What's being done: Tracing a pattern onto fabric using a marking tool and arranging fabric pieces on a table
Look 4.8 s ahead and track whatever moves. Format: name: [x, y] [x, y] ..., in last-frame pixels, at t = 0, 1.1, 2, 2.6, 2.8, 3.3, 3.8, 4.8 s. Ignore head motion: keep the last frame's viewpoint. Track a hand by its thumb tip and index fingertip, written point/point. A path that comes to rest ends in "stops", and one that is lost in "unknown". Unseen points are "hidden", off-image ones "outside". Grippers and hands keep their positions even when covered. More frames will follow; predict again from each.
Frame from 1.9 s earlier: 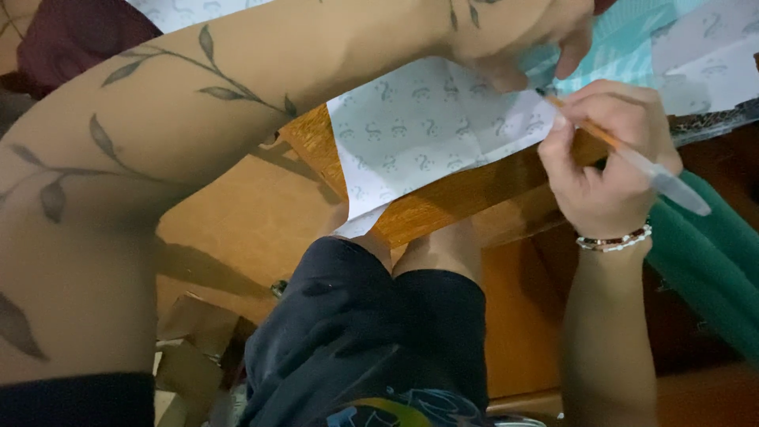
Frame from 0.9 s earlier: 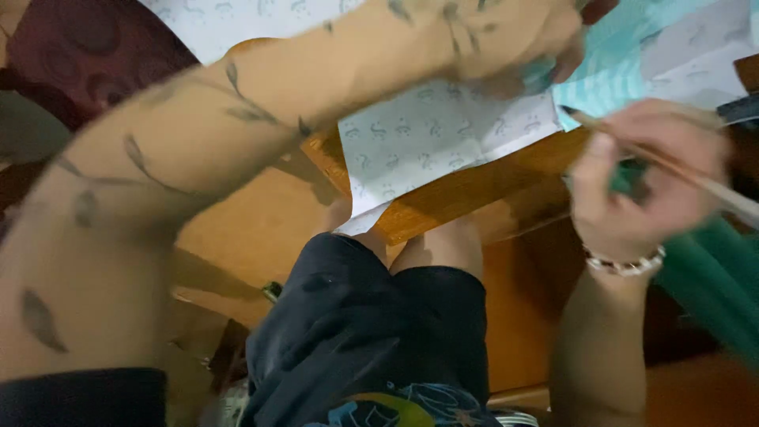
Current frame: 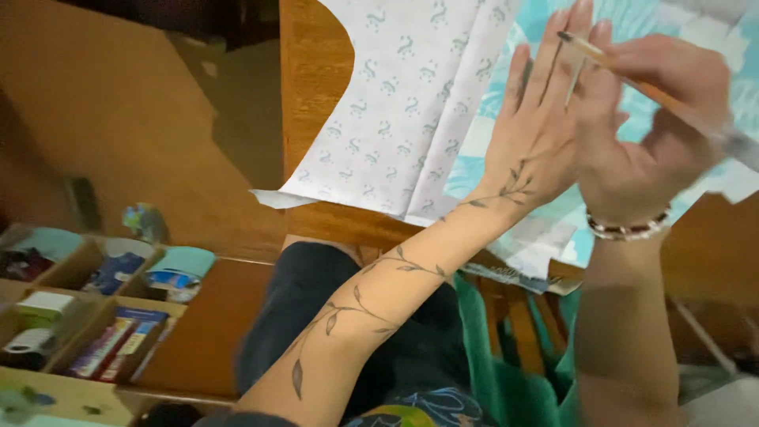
orange ballpoint pen: [671, 103] [617, 17] outside [752, 183] outside [715, 80] [608, 25] [594, 45]
left hand: [613, 106]/[604, 33] [610, 104]/[595, 35] [629, 111]/[595, 30] [648, 174]/[677, 117] [607, 121]/[604, 52] [582, 120]/[589, 45] [579, 118]/[585, 45] [585, 128]/[580, 55]
right hand: [615, 65]/[622, 57] outside [724, 206]/outside [721, 200]/[753, 176] [723, 193]/[737, 182] [654, 53]/[648, 47] [568, 11]/[574, 6] [553, 32]/[554, 33]

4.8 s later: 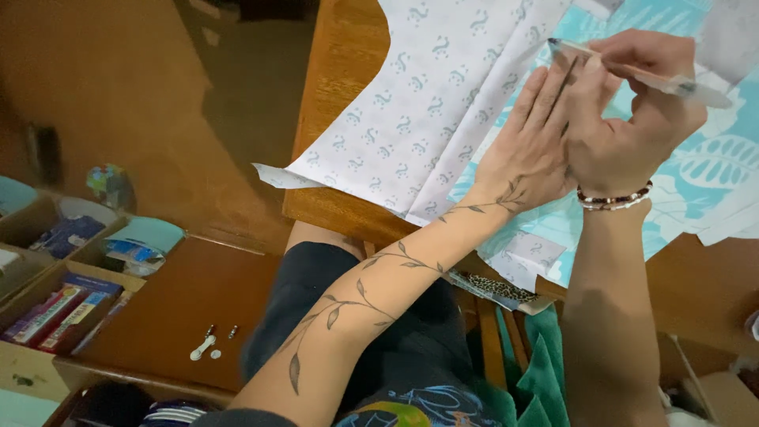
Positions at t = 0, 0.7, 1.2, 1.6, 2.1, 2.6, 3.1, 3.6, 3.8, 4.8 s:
orange ballpoint pen: [638, 72] [583, 127] [585, 123] [584, 125] [579, 133] [562, 151] [544, 178] [574, 206] [543, 201] [522, 208]
left hand: [598, 153]/[607, 84] [597, 122]/[618, 72] [586, 139]/[599, 80] [592, 122]/[615, 69] [600, 125]/[620, 73] [552, 112]/[583, 49] [571, 96]/[618, 68] [549, 112]/[597, 81] [549, 194]/[568, 151] [518, 176]/[556, 150]
right hand: [602, 53]/[602, 54] [566, 106]/[562, 105] [573, 102]/[563, 103] [568, 106]/[559, 108] [559, 110]/[554, 110] [547, 132]/[537, 130] [523, 156]/[515, 156] [539, 177]/[544, 185] [524, 186]/[518, 184] [502, 191]/[501, 191]

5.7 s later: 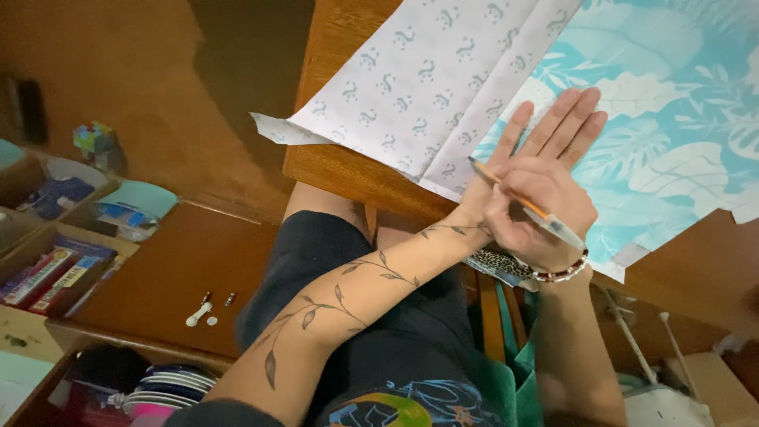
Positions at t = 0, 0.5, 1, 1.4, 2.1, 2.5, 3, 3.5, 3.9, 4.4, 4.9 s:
orange ballpoint pen: [527, 203] [526, 203] [588, 222] outside [597, 273] [716, 361] [660, 298] outside [740, 224] outside outside
notched turquoise leaf-print fabric: [658, 121] [658, 121] [658, 121] [658, 121] [652, 123] outside outside outside outside outside outside
left hand: [521, 144]/[588, 105] [558, 138]/[608, 107] [576, 155]/[608, 113] [541, 185]/[559, 148] [591, 140]/[557, 104] outside [525, 242]/[533, 212] [481, 257]/[505, 246] [527, 199]/[546, 169] outside outside
right hand: [504, 184]/[507, 187] [503, 181]/[506, 184] [560, 189]/[566, 195] outside [571, 275]/[588, 265] [684, 338]/[705, 344] [674, 296]/[655, 276] [714, 224]/[736, 244] [693, 207]/[707, 216] [742, 226]/[739, 234] outside

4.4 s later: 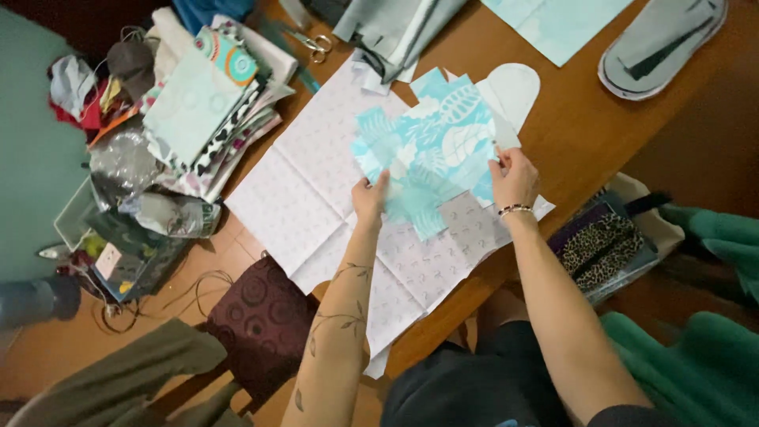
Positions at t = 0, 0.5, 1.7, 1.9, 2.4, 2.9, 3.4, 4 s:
orange ballpoint pen: [497, 148] outside outside outside [613, 70] [556, 170] [508, 236] [539, 131]
notched turquoise leaf-print fabric: [427, 148] outside outside outside stops
left hand: [388, 171]/[376, 180] outside outside outside [546, 144]/[542, 126] [462, 266]/[466, 260] [409, 326]/[410, 317] [406, 314]/[404, 302]
right hand: [493, 163]/[502, 161] outside outside outside [603, 64]/[585, 85] [546, 170]/[548, 165] [501, 229]/[493, 229] [512, 149]/[536, 141]

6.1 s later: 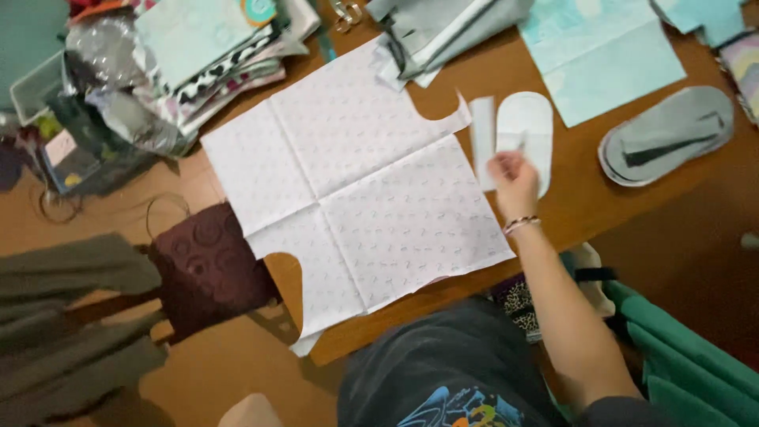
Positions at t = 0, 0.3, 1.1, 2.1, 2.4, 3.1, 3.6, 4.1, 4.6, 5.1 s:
orange ballpoint pen: [519, 149] [401, 215] [413, 250] [445, 254] [394, 272] [391, 271] [393, 279] [381, 283] [391, 304] [360, 332]
narrow white pattern strip: [484, 142] [371, 223] [392, 247] [424, 239] [367, 257] [361, 294] [358, 300] [348, 312] stops
right hand: [491, 162]/[496, 159] [384, 234]/[388, 227] [402, 263]/[410, 260] [421, 272]/[438, 262] [383, 276]/[385, 272] [384, 282]/[385, 278] [384, 289]/[387, 284] [374, 300]/[376, 292] [386, 303]/[387, 299] [359, 331]/[362, 308]

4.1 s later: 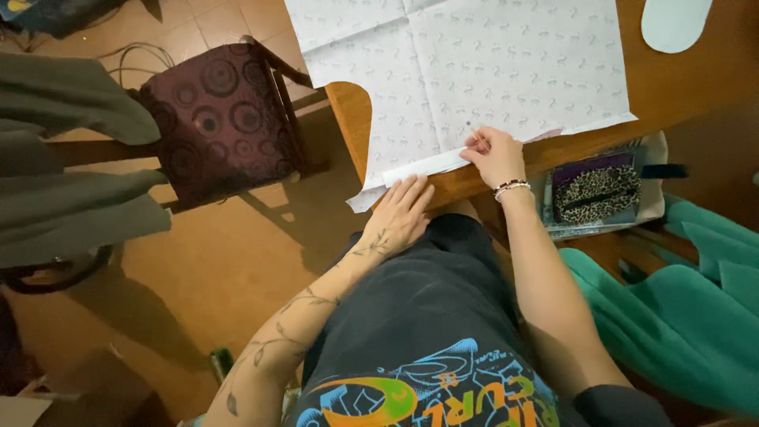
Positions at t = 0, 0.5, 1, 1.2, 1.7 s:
orange ballpoint pen: [476, 135] [498, 153] [451, 184] [452, 181] [451, 178]
narrow white pattern strip: [426, 167] [430, 157] [436, 157] stops
left hand: [427, 220]/[434, 189] [440, 215]/[434, 173] [444, 216]/[441, 172] stops
right hand: [462, 154]/[466, 146] [491, 152]/[493, 146] [448, 183]/[460, 156] [448, 181]/[462, 151] [446, 180]/[462, 150]

